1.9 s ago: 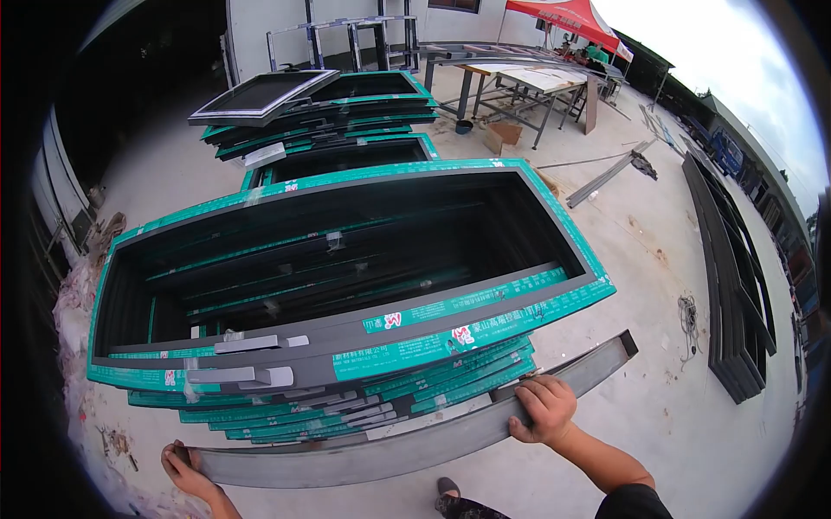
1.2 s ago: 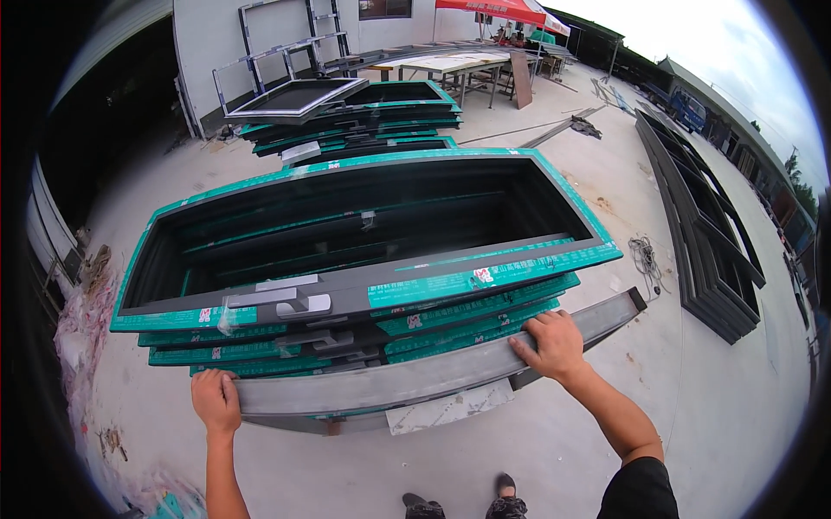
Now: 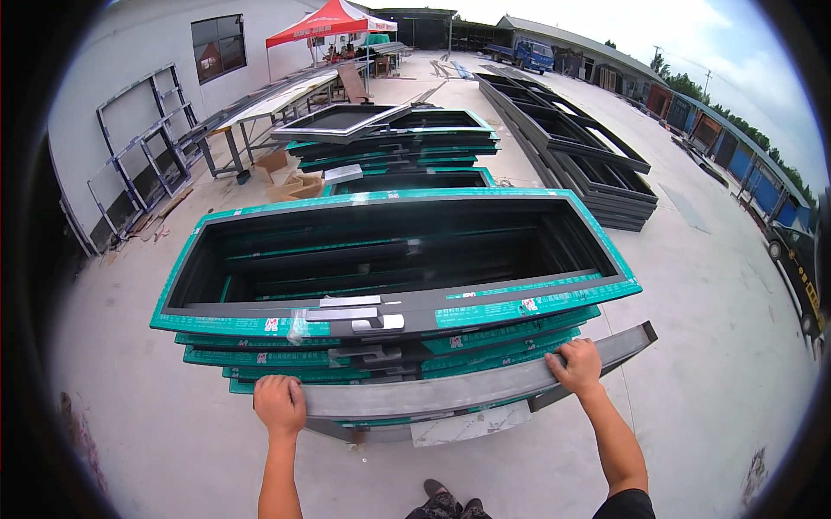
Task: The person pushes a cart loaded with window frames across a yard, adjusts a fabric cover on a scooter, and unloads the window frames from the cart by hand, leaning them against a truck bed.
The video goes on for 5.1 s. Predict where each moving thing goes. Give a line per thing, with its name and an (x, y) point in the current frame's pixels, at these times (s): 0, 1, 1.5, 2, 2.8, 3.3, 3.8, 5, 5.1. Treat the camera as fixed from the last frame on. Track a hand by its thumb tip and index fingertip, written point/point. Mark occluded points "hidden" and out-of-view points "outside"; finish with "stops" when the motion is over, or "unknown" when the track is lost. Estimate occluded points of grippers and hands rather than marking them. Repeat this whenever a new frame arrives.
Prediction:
metal cart loaded with window frames: (409, 348) (658, 314) (717, 280) (729, 277) (736, 275) (754, 292) (758, 303) (767, 320) (767, 321)
left hand: (293, 386)/(296, 389) (610, 326)/(602, 333) (696, 280)/(690, 285) (717, 273)/(712, 277) (726, 264)/(721, 265) (745, 282)/(741, 283) (741, 281)/(736, 281) (757, 308)/(754, 309) (758, 311)/(753, 311)
right hand: (547, 358)/(559, 358) (711, 342)/(713, 347) (744, 307)/(745, 312) (738, 300)/(741, 304) (744, 290)/(747, 297) (759, 311)/(760, 320) (757, 309)/(758, 317) (769, 341)/(769, 349) (770, 342)/(770, 350)

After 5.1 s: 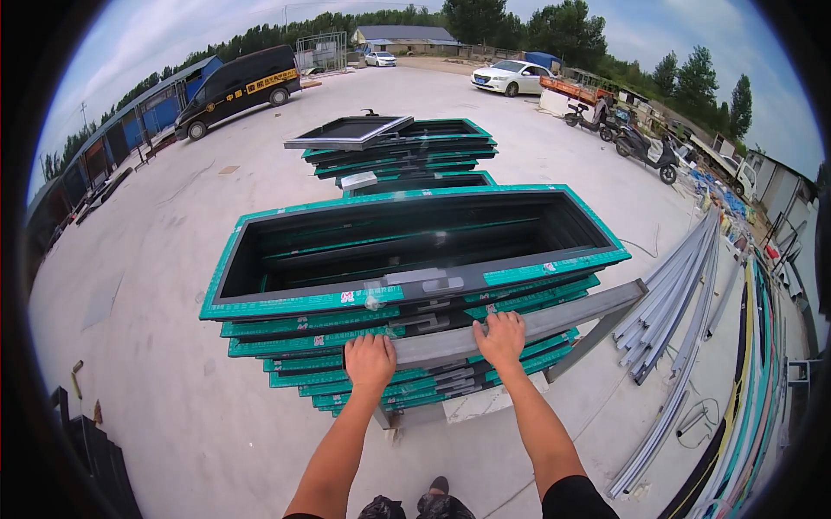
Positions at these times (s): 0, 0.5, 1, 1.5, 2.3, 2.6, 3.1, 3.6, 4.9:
metal cart loaded with window frames: (428, 311) (476, 319) (484, 312) (478, 305) (500, 301) (521, 302) (524, 303) (532, 307) (512, 301)
left hand: (386, 340)/(381, 347) (463, 345)/(454, 351) (459, 342)/(451, 348) (434, 336)/(429, 341) (460, 330)/(454, 334) (464, 334)/(459, 338) (475, 333)/(470, 337) (490, 330)/(482, 333) (469, 324)/(462, 326)
right hand: (477, 323)/(490, 326) (539, 321)/(547, 322) (552, 311)/(558, 316) (532, 306)/(540, 307) (554, 299)/(560, 299) (558, 304)/(566, 306) (567, 300)/(574, 301) (582, 300)/(587, 300) (562, 297)/(568, 300)

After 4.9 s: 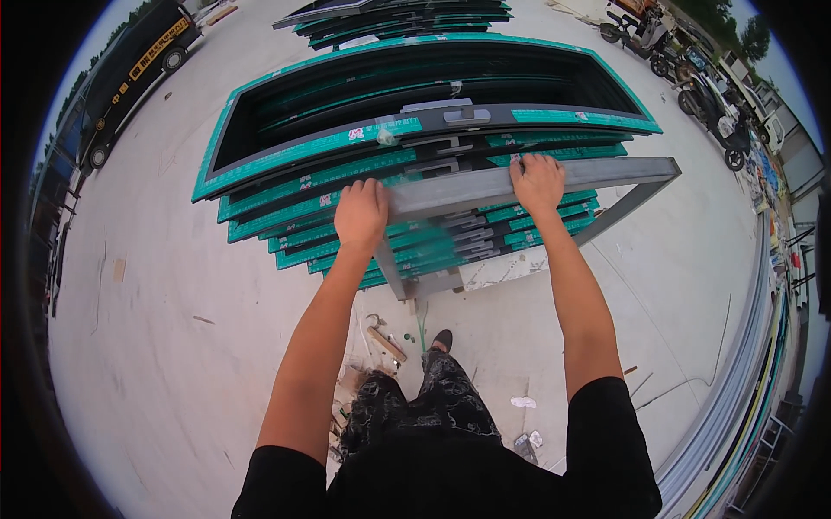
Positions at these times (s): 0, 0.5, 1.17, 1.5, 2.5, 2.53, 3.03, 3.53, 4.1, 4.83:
metal cart loaded with window frames: (441, 162) (465, 143) (521, 136) (515, 136) (485, 155) (484, 153) (534, 152) (659, 147) (685, 130) (686, 112)
left hand: (381, 189)/(376, 192) (400, 173)/(393, 178) (435, 158)/(426, 162) (428, 151)/(412, 163) (450, 180)/(443, 189) (449, 179)/(441, 188) (509, 175)/(500, 183) (651, 157)/(643, 164) (676, 136)/(673, 141) (679, 114)/(676, 119)
right hand: (515, 163)/(525, 169) (539, 150)/(549, 155) (538, 137)/(546, 142) (528, 140)/(535, 144) (599, 141)/(606, 152) (598, 141)/(606, 152) (631, 147)/(636, 156) (697, 148)/(698, 156) (704, 138)/(705, 146) (704, 121)/(706, 128)

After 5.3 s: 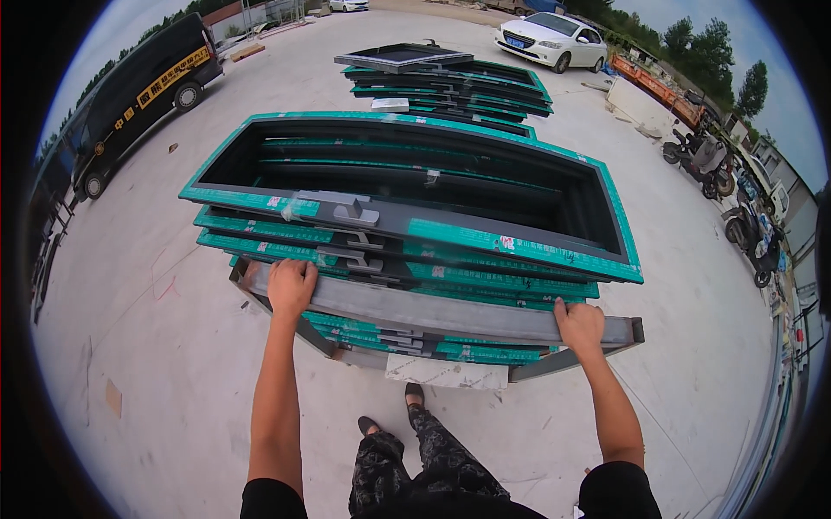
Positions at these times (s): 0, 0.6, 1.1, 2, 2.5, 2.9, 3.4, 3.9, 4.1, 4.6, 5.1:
metal cart loaded with window frames: (413, 265) (473, 303) (367, 268) (89, 236) (115, 248) (48, 214) (46, 198) (125, 218) (117, 217) (107, 215) (108, 205)
left hand: (313, 265)/(308, 274) (384, 297)/(376, 303) (294, 261)/(292, 268) (77, 240)/(81, 247) (102, 250)/(104, 254) (44, 221)/(46, 226) (43, 212)/(45, 221) (103, 228)/(104, 234) (96, 229)/(98, 236) (92, 226)/(94, 231) (93, 218)/(94, 222)
right hand: (562, 299)/(570, 318) (572, 319)/(576, 331) (489, 288)/(497, 304) (112, 269)/(125, 298) (139, 270)/(147, 284) (46, 229)/(50, 239) unknown

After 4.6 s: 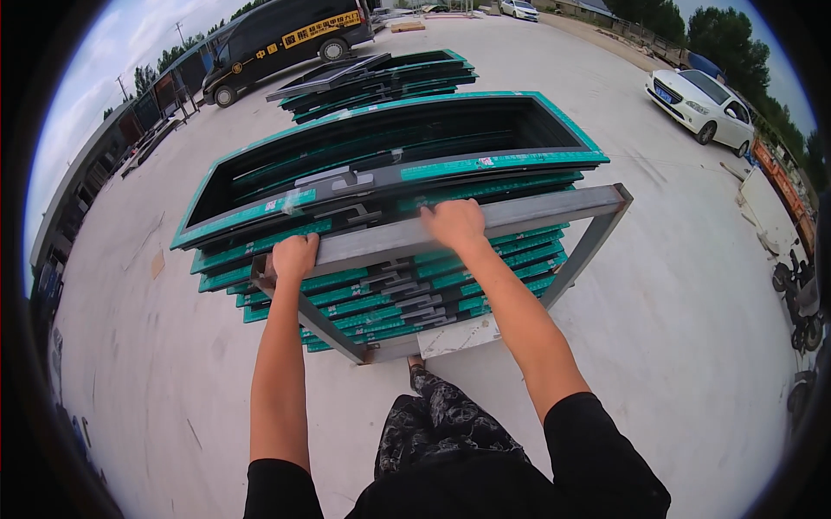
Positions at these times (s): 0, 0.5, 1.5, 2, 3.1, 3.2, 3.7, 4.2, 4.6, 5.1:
metal cart loaded with window frames: (403, 218) (407, 198) (511, 138) outside (575, 145) (569, 146) (674, 201) (692, 209) (703, 219) (713, 239)
left hand: (308, 235)/(304, 247) (310, 217)/(307, 226) (363, 138)/(346, 156) outside (513, 163)/(490, 183) (506, 157)/(483, 178) (653, 230)/(636, 247) (674, 255)/(654, 268) (678, 270)/(660, 284) (680, 273)/(666, 287)
right hand: (422, 210)/(440, 225) (432, 188)/(446, 203) (495, 119)/(505, 134) outside (589, 142)/(590, 156) (584, 138)/(585, 151) (684, 202)/(680, 210) (709, 222)/(704, 230) (720, 237)/(716, 246) (733, 258)/(729, 266)

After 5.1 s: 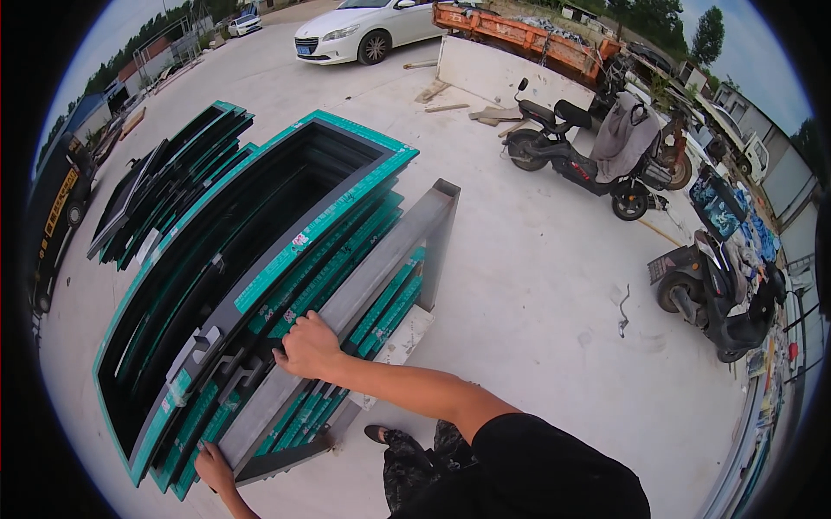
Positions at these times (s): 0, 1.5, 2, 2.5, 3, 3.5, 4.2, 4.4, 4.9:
metal cart loaded with window frames: (273, 314) (408, 298) (487, 286) (504, 272) (526, 243) (522, 229) (518, 226) (526, 217) (517, 195)
left hand: (203, 441)/(210, 453) (325, 372)/(323, 388) (406, 370)/(402, 385) (435, 358)/(426, 376) (458, 298)/(447, 316) (450, 274)/(438, 292) (419, 262)/(407, 276) (443, 242)/(431, 257) (429, 209)/(416, 222)
right hand: (279, 352)/(300, 350) (452, 293)/(464, 295) (526, 286)/(530, 288) unknown

